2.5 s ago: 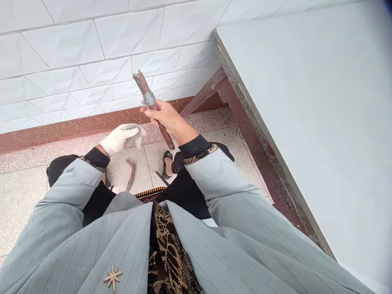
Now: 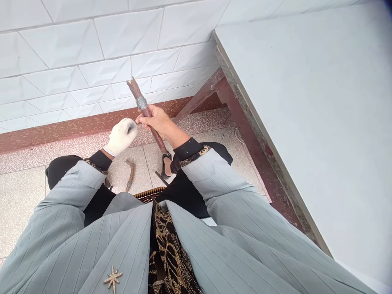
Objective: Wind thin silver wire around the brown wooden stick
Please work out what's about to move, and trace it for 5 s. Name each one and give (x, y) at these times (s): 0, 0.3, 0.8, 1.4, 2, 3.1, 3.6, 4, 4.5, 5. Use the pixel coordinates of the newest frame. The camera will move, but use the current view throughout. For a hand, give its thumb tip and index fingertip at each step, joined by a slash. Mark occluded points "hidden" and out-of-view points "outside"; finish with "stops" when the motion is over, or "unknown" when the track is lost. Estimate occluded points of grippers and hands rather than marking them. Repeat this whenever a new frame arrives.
brown wooden stick: (148, 115) (153, 114) (166, 105) (171, 108) (167, 108) (157, 123) (159, 126) (151, 138) (156, 119) (151, 115)
coil of thin silver wire: (131, 128) (128, 128) (127, 127) (122, 135) (114, 134) (124, 132) (130, 136) (127, 137) (130, 128) (132, 133)
left hand: (133, 129)/(134, 131) (128, 129)/(129, 131) (131, 130)/(135, 129) (122, 137)/(126, 137) (114, 134)/(116, 132) (126, 134)/(129, 135) (131, 137)/(134, 140) (133, 137)/(133, 139) (136, 129)/(139, 128) (133, 132)/(139, 131)
right hand: (135, 119)/(139, 112) (138, 110)/(143, 111) (150, 96)/(155, 99) (155, 106)/(159, 100) (156, 97)/(157, 101) (148, 129)/(143, 129) (150, 129)/(148, 130) (145, 145)/(141, 147) (147, 121)/(142, 120) (141, 120)/(143, 118)

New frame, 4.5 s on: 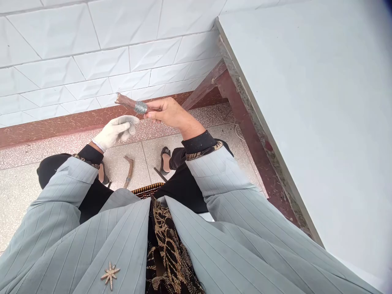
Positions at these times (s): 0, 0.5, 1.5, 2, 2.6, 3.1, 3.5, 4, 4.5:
brown wooden stick: (154, 114) (150, 109) (145, 112) (146, 115) (150, 121) (153, 117) (155, 113) (154, 112) (151, 144)
coil of thin silver wire: (127, 123) (130, 128) (128, 128) (125, 123) (124, 122) (120, 124) (112, 121) (115, 121) (125, 128)
left hand: (133, 124)/(137, 123) (131, 127)/(137, 126) (138, 135)/(138, 132) (127, 124)/(129, 121) (122, 124)/(125, 121) (126, 120)/(123, 126) (121, 119)/(116, 125) (120, 123)/(120, 125) (128, 130)/(130, 131)
right hand: (145, 116)/(140, 115) (139, 114)/(141, 113) (134, 118)/(136, 115) (135, 116)/(139, 113) (142, 119)/(143, 113) (143, 117)/(144, 112) (141, 104)/(146, 108) (145, 110)/(149, 114) (149, 153)/(151, 152)

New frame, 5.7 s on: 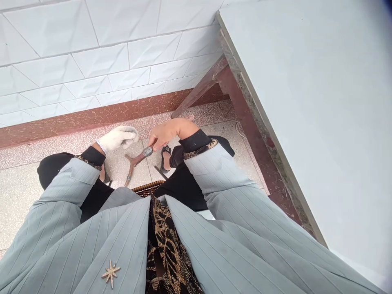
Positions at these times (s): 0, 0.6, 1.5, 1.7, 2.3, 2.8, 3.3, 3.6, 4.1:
brown wooden stick: (159, 142) (148, 110) (148, 109) (146, 110) (143, 118) (145, 112) (142, 112) stops
coil of thin silver wire: (130, 134) (128, 132) (126, 124) (126, 124) (129, 129) stops
left hand: (138, 136)/(135, 140) (133, 126)/(138, 135) (132, 127)/(134, 125) (130, 127)/(133, 124) (133, 129)/(136, 129) (135, 128)/(137, 126) (134, 119)/(137, 128) (134, 120)/(137, 128) (137, 129)/(137, 132)
right hand: (155, 147)/(158, 149) (138, 116)/(139, 113) (138, 117)/(139, 113) (137, 117)/(139, 113) (133, 125)/(136, 118) (135, 117)/(140, 110) (130, 119)/(136, 113) (129, 121)/(135, 115) (131, 123)/(134, 117)

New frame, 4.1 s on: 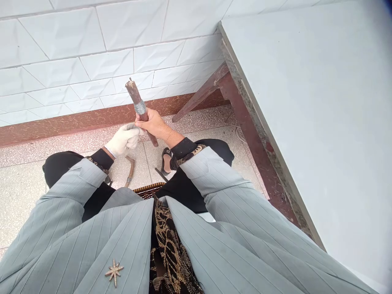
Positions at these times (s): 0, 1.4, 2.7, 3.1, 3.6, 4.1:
brown wooden stick: (143, 115) (147, 120) (155, 141) (154, 118) (162, 125) (156, 118)
left hand: (140, 130)/(140, 133) (132, 130)/(131, 134) (128, 132)/(129, 132) (138, 134)/(139, 138) (134, 136)/(135, 140) (135, 132)/(135, 134)
right hand: (135, 124)/(138, 118) (138, 123)/(140, 118) (155, 150)/(153, 148) (149, 123)/(149, 122) (153, 133)/(154, 132) (148, 126)/(151, 126)

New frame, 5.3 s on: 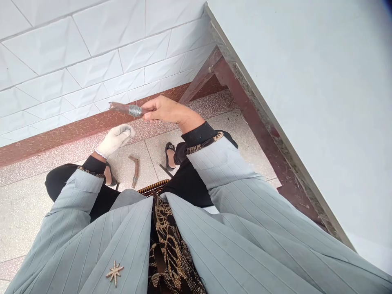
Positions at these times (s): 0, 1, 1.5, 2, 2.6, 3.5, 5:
brown wooden stick: (149, 114) (147, 127) (150, 113) (157, 141) (143, 125) (144, 125) (145, 115)
coil of thin silver wire: (127, 131) (126, 132) (126, 132) (134, 147) (125, 132) (127, 134) (123, 138)
left hand: (132, 133)/(132, 136) (128, 134)/(131, 137) (131, 133)/(131, 136) (140, 150)/(138, 151) (132, 129)/(131, 130) (134, 135)/(135, 134) (129, 132)/(132, 138)
right hand: (141, 122)/(143, 122) (142, 137)/(143, 138) (142, 117)/(143, 118) (156, 149)/(158, 151) (130, 130)/(130, 128) (131, 132)/(130, 128) (130, 110)/(136, 113)

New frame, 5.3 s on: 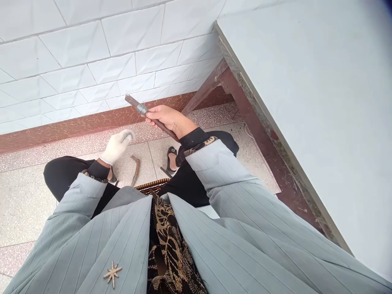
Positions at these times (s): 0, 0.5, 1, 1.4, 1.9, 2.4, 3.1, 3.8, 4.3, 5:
brown wooden stick: (153, 118) (156, 150) (155, 124) (160, 150) (162, 135) (153, 140) (155, 132) (156, 155) (151, 138) (159, 144)
coil of thin silver wire: (128, 136) (131, 146) (135, 146) (136, 148) (136, 146) (129, 150) (133, 147) (131, 148) (133, 148) (134, 151)
left hand: (130, 137)/(133, 140) (131, 147)/(133, 148) (137, 147)/(139, 150) (138, 148)/(138, 149) (139, 146)/(140, 149) (131, 151)/(132, 149) (137, 148)/(138, 152) stops
right hand: (143, 116)/(146, 117) (154, 157)/(155, 158) (147, 125)/(151, 128) (156, 155)/(158, 157) (149, 132)/(156, 136) (146, 144)/(146, 143) (145, 132)/(150, 135) (153, 160)/(157, 162) (145, 140)/(151, 142) (152, 151)/(154, 153)

